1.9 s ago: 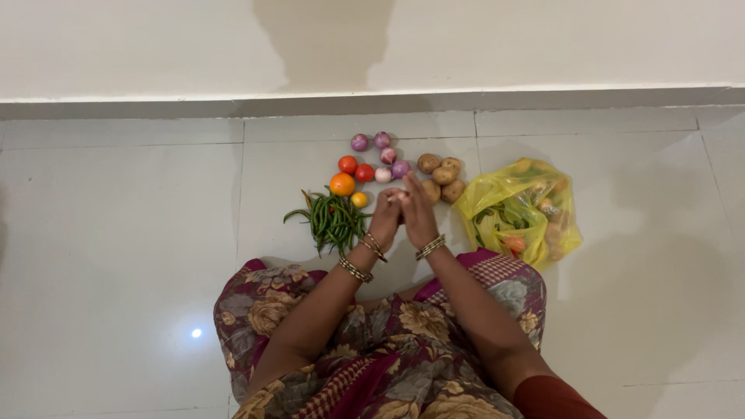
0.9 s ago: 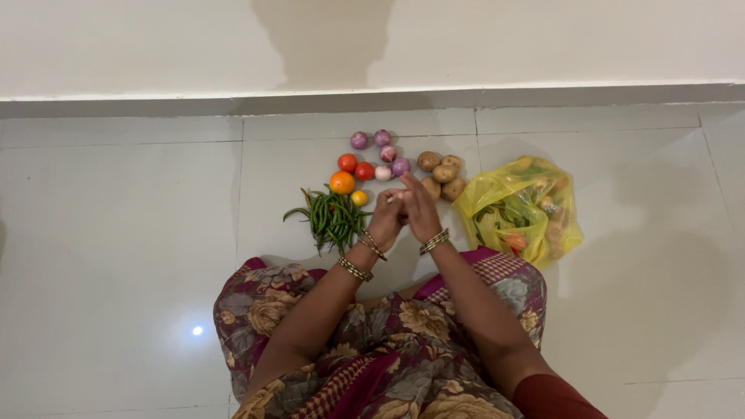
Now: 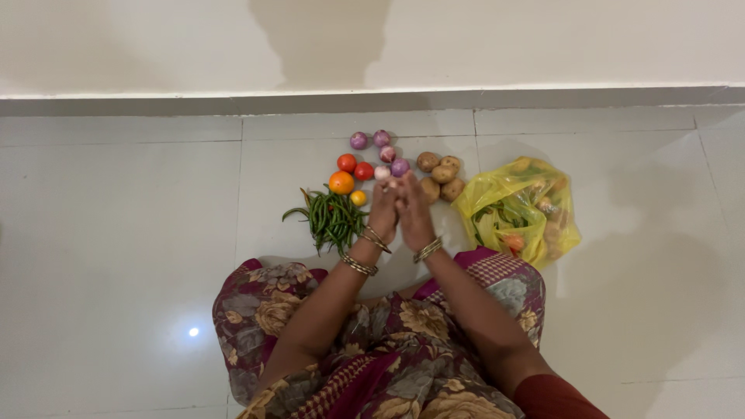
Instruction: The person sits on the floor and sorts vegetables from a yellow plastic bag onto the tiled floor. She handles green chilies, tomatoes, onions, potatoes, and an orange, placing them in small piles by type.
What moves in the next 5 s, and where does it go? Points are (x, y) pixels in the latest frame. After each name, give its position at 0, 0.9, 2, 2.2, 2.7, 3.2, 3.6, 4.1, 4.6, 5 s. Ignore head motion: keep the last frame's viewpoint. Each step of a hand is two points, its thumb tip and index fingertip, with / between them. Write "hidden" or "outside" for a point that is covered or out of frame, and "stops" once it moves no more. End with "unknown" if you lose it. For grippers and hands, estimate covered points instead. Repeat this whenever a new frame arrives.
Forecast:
small pinkish onion: (393, 184) (394, 190) (372, 146) stops
yellow plastic bag: (518, 211) (518, 211) (518, 211) (518, 211) (525, 199) (533, 198) (530, 198) stops
left hand: (392, 186)/(394, 183) (393, 192)/(380, 187) (383, 191)/(373, 188) (382, 191)/(370, 188) (378, 195)/(365, 191) (378, 200)/(365, 198) (377, 204)/(365, 199) (379, 206)/(368, 202) stops
right hand: (399, 199)/(398, 175) (392, 203)/(396, 177) (422, 166)/(416, 154) (494, 197)/(508, 196) (506, 208)/(519, 202) (514, 179)/(522, 172) (505, 183)/(516, 180) (506, 191)/(518, 186) (501, 195)/(514, 187) (499, 199)/(509, 187)

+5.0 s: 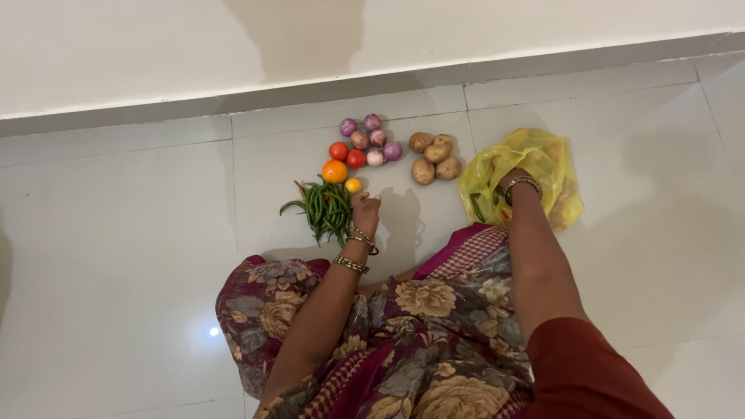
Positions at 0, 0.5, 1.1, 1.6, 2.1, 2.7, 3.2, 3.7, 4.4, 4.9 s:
long curved green chili: hidden hidden (498, 185) (430, 162) (412, 177) (389, 157) (388, 158) (394, 162) (408, 161) (396, 159)
left hand: (379, 197)/(368, 194) (381, 194)/(370, 191) (381, 189)/(375, 187) (386, 174)/(389, 167) (400, 190)/(406, 198) (385, 175)/(390, 183) (384, 177)/(391, 180) (390, 181)/(396, 183) (400, 185)/(400, 187) (395, 183)/(392, 185)
right hand: (497, 180)/(506, 166) (491, 186)/(498, 167) (518, 165)/(515, 161) (445, 142)/(437, 136) (406, 144)/(402, 136) (391, 168)/(385, 155) (527, 177)/(530, 174) (491, 176)/(496, 177) (505, 169)/(511, 167) (519, 185)/(522, 183)

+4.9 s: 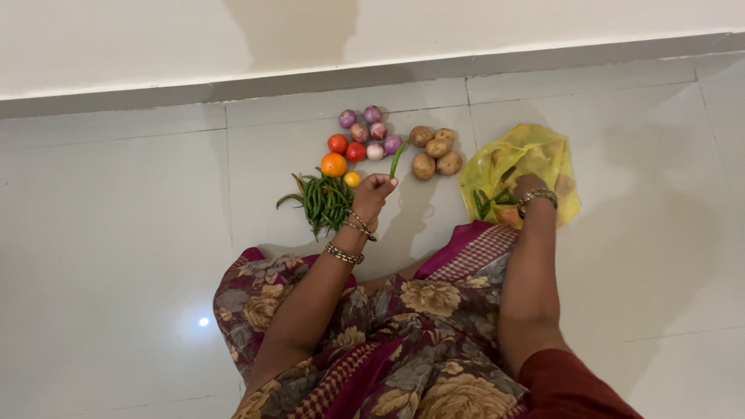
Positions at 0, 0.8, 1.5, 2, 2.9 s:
short green chili: hidden hidden (447, 144) (410, 168) (407, 174)
right hand: (517, 184)/(520, 183) (515, 173)/(521, 172) (446, 152)/(430, 144) (403, 174)/(396, 160) (403, 171)/(389, 170)

